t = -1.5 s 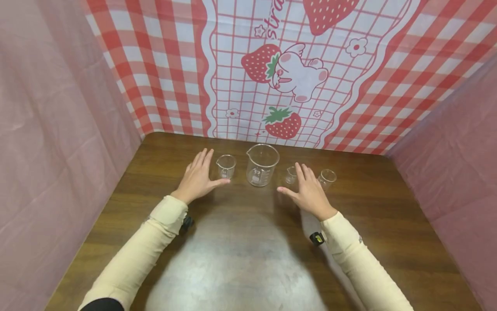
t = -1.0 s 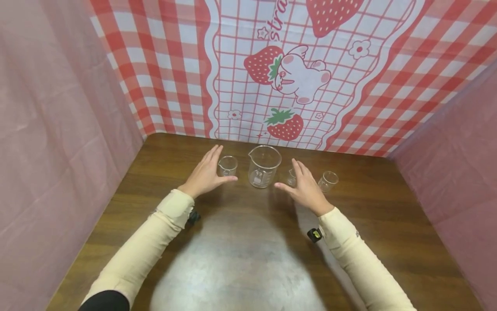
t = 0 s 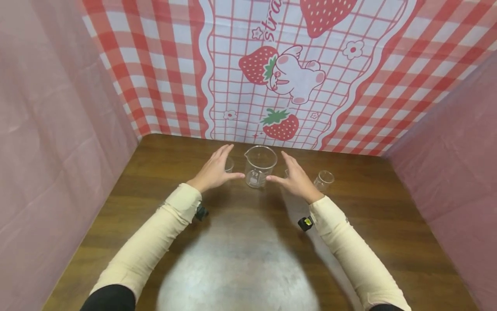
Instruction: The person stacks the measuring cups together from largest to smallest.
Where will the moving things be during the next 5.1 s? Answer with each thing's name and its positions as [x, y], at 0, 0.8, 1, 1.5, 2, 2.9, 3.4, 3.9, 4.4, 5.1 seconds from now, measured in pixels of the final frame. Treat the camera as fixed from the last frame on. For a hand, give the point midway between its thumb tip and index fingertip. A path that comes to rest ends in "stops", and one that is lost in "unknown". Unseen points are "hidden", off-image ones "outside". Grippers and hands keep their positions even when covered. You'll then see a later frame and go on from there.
large clear glass beaker: [259, 167] [259, 167] [259, 167] [259, 167] [260, 167] [260, 167] [261, 166] [260, 168] [258, 173] [252, 186]
left hand: [244, 159] [252, 157] [255, 158] [258, 158] [259, 158] [260, 158] [259, 157] [258, 159] [257, 163] [252, 178]
right hand: [279, 163] [275, 161] [274, 161] [274, 161] [270, 165] [270, 166] [270, 164] [269, 165] [269, 170] [263, 184]

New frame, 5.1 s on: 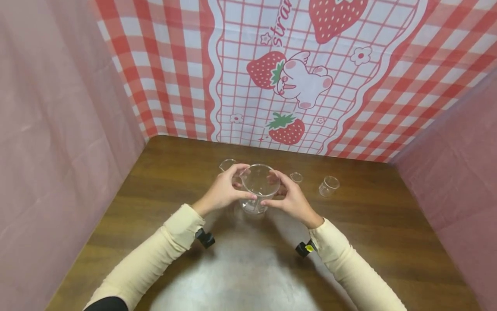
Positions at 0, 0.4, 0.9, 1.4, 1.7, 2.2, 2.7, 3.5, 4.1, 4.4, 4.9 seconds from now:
large clear glass beaker: [258, 189] [255, 198] [252, 207] [250, 212] [249, 213] [250, 215] stops
left hand: [258, 181] [254, 191] [251, 202] [248, 207] [248, 208] [249, 210] stops
right hand: [269, 187] [266, 196] [262, 207] [260, 211] [259, 212] [260, 213] [261, 214] [260, 215] [262, 215] [264, 215] [265, 213]

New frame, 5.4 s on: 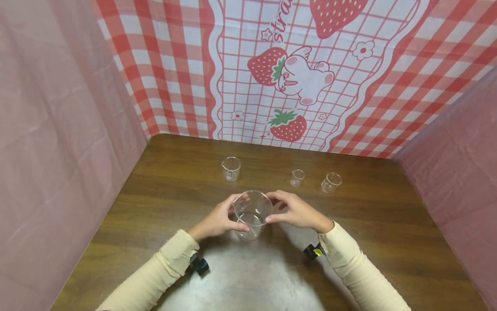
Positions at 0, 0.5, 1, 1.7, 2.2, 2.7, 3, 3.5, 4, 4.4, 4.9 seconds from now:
right hand: [268, 209] [270, 202] [271, 189] [267, 179] [260, 175] [255, 170] [251, 169] [247, 162] [240, 163] [235, 164] [233, 165]

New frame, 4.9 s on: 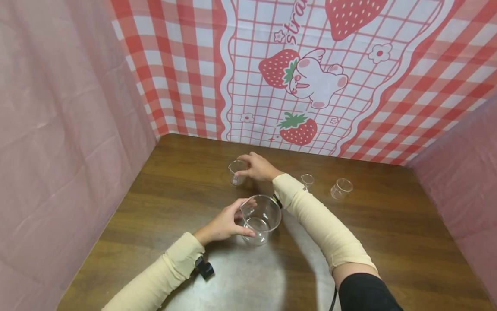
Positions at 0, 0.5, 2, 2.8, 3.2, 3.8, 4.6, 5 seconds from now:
medium clear glass beaker: [238, 172] [238, 172] [239, 173] [239, 169] [243, 168] [247, 167] [252, 167] [255, 168]
right hand: [241, 167] [240, 169] [242, 169] [242, 166] [245, 164] [249, 163] [254, 165] [257, 166]

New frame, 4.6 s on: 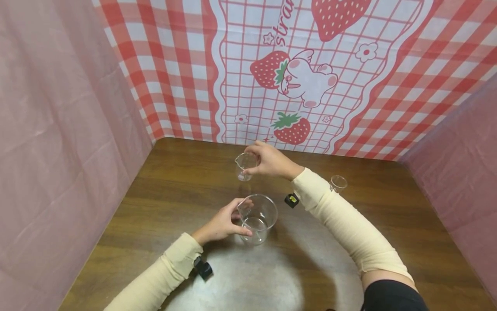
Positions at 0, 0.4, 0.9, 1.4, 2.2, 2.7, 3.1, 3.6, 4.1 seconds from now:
medium clear glass beaker: [246, 167] [249, 167] [251, 170] [254, 175] [259, 182] [260, 188] [261, 193] [260, 199] [258, 205]
right hand: [249, 165] [252, 165] [255, 168] [258, 173] [263, 179] [263, 186] [263, 191] [262, 197] [260, 203]

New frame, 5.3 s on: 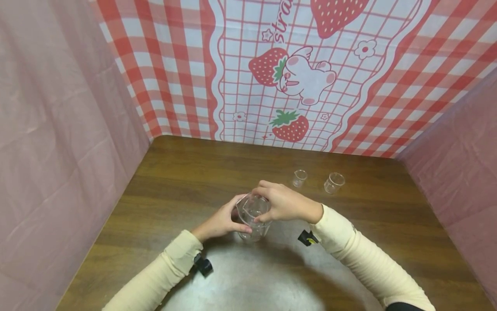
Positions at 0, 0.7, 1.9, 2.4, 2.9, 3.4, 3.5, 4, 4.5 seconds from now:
medium clear glass beaker: [255, 209] [251, 211] [249, 213] [248, 215] [249, 217] stops
right hand: [258, 209] [256, 210] [253, 214] stops

